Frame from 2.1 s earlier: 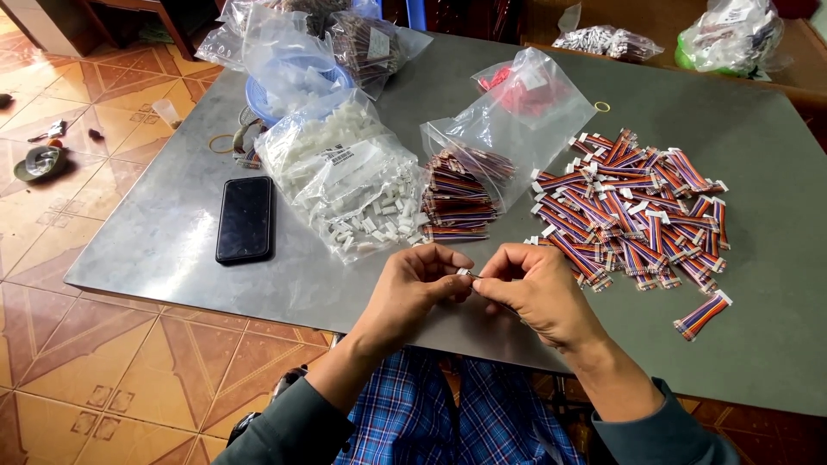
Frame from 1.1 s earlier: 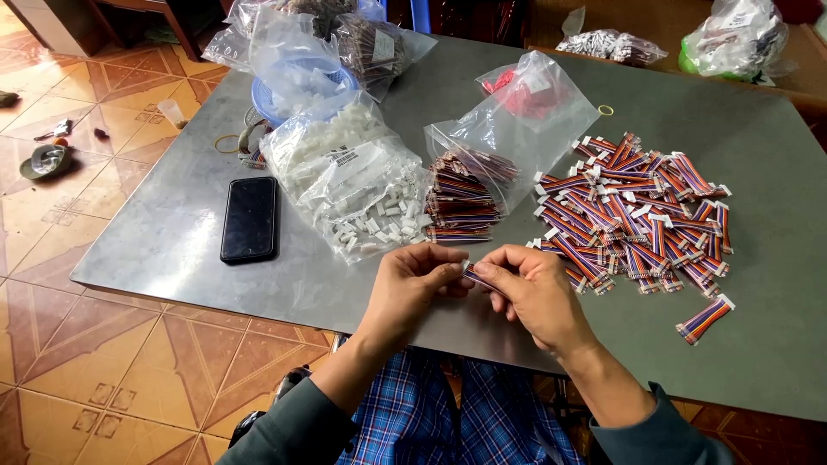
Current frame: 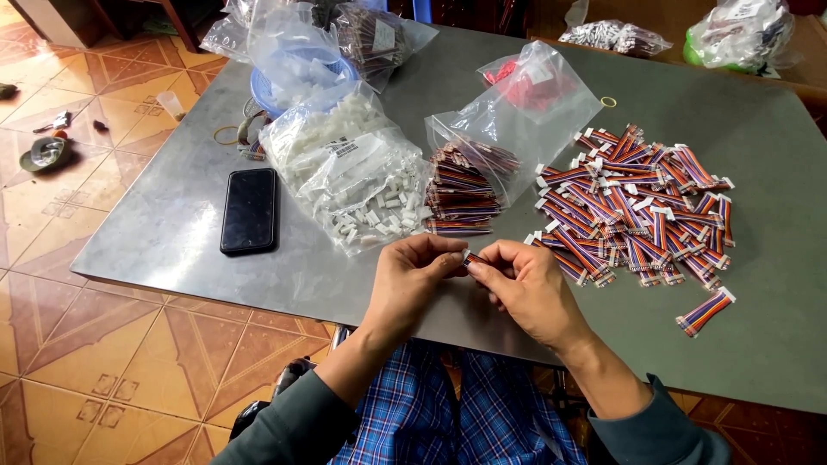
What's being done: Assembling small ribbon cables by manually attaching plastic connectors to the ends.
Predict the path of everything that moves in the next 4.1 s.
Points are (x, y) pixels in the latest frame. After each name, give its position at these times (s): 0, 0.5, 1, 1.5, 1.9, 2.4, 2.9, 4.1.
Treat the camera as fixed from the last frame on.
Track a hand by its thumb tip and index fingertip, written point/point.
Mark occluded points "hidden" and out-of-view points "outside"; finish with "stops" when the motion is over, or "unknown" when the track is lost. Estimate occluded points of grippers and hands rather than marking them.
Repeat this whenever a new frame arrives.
striped ribbon cable: (481, 262) (479, 262) (479, 261) (473, 266) (481, 273) (481, 264) (479, 268) (513, 288)
small white plastic connector: (465, 256) (465, 255) (464, 251) (467, 257) (466, 253) hidden hidden (500, 251)
left hand: (460, 255)/(463, 242) (460, 257)/(463, 243) (464, 246)/(466, 253) (467, 248)/(472, 260) (459, 245)/(463, 264) (465, 247)/(467, 259) (463, 246)/(465, 262) (440, 223)/(438, 224)
right hand: (468, 265)/(472, 277) (466, 270)/(472, 279) (465, 268)/(467, 271) (472, 258)/(466, 273) (470, 252)/(466, 273) (466, 266)/(465, 273) (471, 268)/(466, 278) (496, 272)/(491, 271)

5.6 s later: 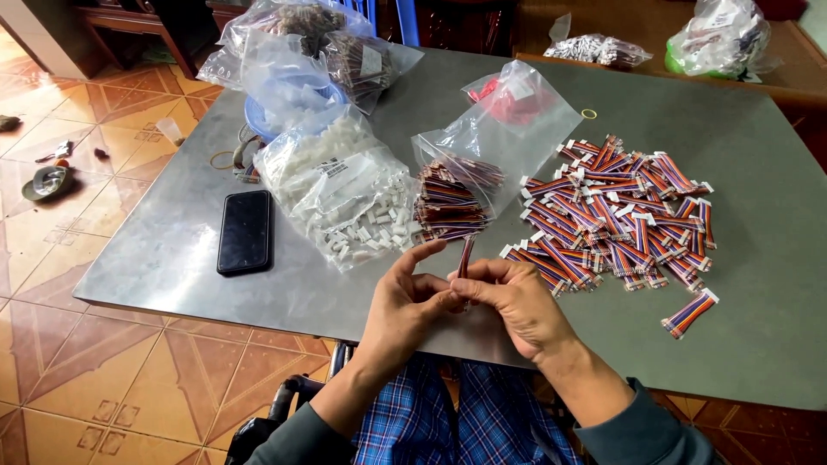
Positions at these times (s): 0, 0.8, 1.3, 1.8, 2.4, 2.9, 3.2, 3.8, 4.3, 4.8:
striped ribbon cable: (464, 269) (464, 309) (464, 315) (471, 325) (464, 277) (475, 271) (473, 272) (482, 275) (466, 268) (467, 271)
small white plastic connector: hidden hidden hidden hidden hidden (410, 259) (416, 258) (431, 257) (444, 257) (450, 261)
left hand: (465, 294)/(445, 241) (461, 282)/(457, 272) (460, 283)/(451, 281) (466, 288)/(459, 287) (466, 275)/(450, 274) (412, 265)/(411, 255) (411, 264)/(417, 248) (447, 267)/(442, 258) (440, 258)/(446, 248) (443, 260)/(450, 249)
right hand: (444, 285)/(450, 286) (443, 292)/(457, 299) (441, 300)/(450, 306) (445, 314)/(457, 321) (452, 276)/(451, 288) (466, 272)/(468, 276) (463, 274)/(464, 277) (469, 262)/(466, 270) (461, 269)/(464, 278) (463, 271)/(463, 280)

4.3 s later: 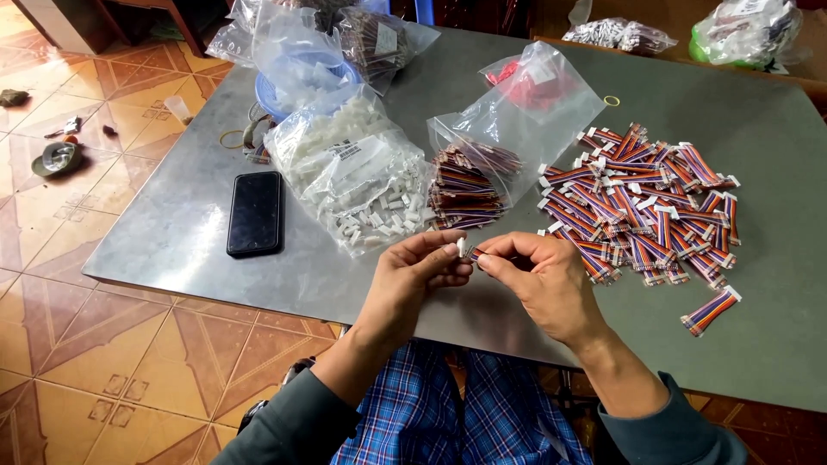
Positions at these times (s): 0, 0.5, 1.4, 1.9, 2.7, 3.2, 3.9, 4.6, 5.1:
striped ribbon cable: (483, 258) (484, 261) (489, 271) (487, 273) (494, 274) (487, 269) (485, 267) (478, 270) (478, 269)
small white plastic connector: (460, 245) (466, 251) (473, 265) (473, 269) (472, 268) (470, 267) (468, 259) (472, 265) hidden
left hand: (456, 247)/(462, 237) (460, 249)/(466, 238) (466, 267)/(473, 249) (463, 271)/(470, 253) (461, 270)/(470, 255) (460, 268)/(470, 253) (460, 251)/(470, 250) (469, 255)/(475, 269) (465, 248)/(467, 269)
right hand: (478, 259)/(481, 268) (481, 261)/(481, 271) (482, 274)/(487, 284) (484, 279)/(486, 284) (479, 290)/(488, 293) (476, 275)/(478, 279) (476, 262)/(478, 270) (474, 263)/(468, 274) (467, 273)/(466, 276)

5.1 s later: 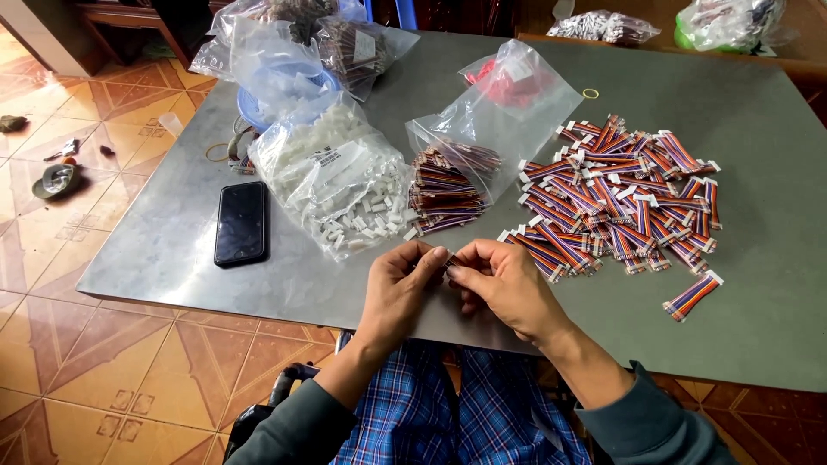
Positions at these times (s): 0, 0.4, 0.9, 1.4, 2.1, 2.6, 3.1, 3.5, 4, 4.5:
striped ribbon cable: (455, 265) (452, 264) hidden hidden (534, 255) stops
striped ribbon cable: hidden hidden hidden hidden (454, 248) (465, 258) (460, 263) (466, 279) (463, 310) (474, 316)
left hand: (445, 245)/(449, 266) (438, 247)/(443, 270) (430, 245)/(426, 228) (430, 242)/(433, 239) (456, 278)/(435, 236) (464, 291)/(448, 234) (460, 295)/(444, 235) (465, 298)/(463, 252) (455, 271)/(451, 272) (461, 270)/(454, 274)
right hand: (448, 270)/(447, 273) (444, 267)/(443, 278) (495, 272)/(502, 259) (492, 270)/(511, 254) (442, 269)/(441, 264) (449, 263)/(455, 264) (445, 261)/(452, 261) (449, 261)/(456, 270) (439, 289)/(453, 298) (440, 297)/(452, 301)

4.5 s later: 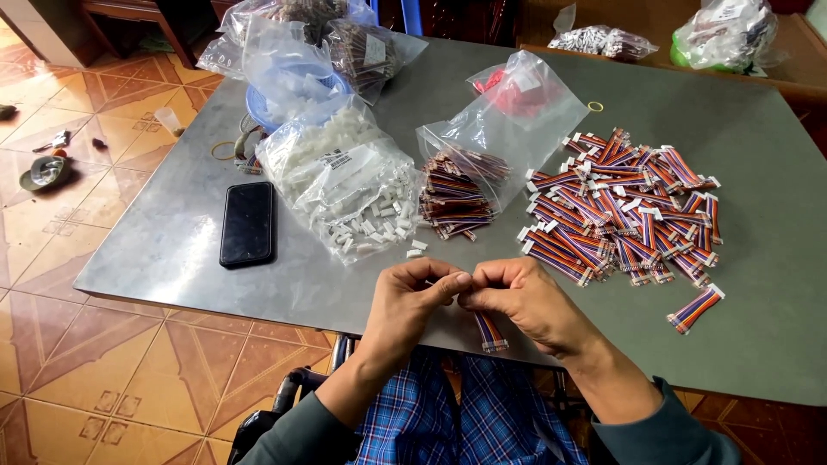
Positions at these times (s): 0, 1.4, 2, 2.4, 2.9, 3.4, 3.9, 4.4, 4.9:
striped ribbon cable: (486, 323) (480, 261) (474, 264) (468, 261) (466, 262) (469, 264) (472, 271) stops
small white plastic connector: (415, 253) (407, 259) (455, 262) (450, 257) (452, 258) (455, 261) (460, 266) stops
left hand: (474, 276)/(467, 279) (418, 262)/(410, 257) (454, 264)/(450, 260) (443, 251)/(450, 244) (445, 253)/(451, 245) (450, 255)/(455, 249) (456, 260)/(462, 252) (456, 272)/(461, 255) (454, 274)/(460, 257)
right hand: (452, 302)/(464, 307) (470, 262)/(473, 271) (466, 266)/(468, 276) (468, 266)/(470, 276) (467, 270)/(469, 278) (471, 269)/(472, 279) (473, 276)/(475, 284) (475, 277)/(480, 288) (474, 274)/(470, 280)

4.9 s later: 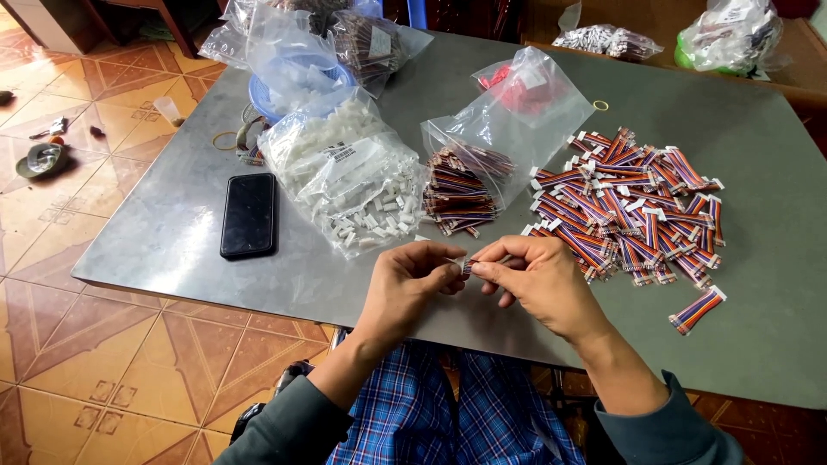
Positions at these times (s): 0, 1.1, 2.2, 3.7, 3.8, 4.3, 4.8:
left hand: (458, 270)/(465, 253) (456, 268)/(462, 252) (454, 266)/(462, 252) (456, 249)/(459, 260) stops
right hand: (478, 270)/(475, 276) (470, 268)/(475, 269) (471, 268)/(474, 274) (456, 273)/(460, 268) (463, 264)/(464, 270) (467, 259)/(460, 268) (459, 269)/(457, 274)

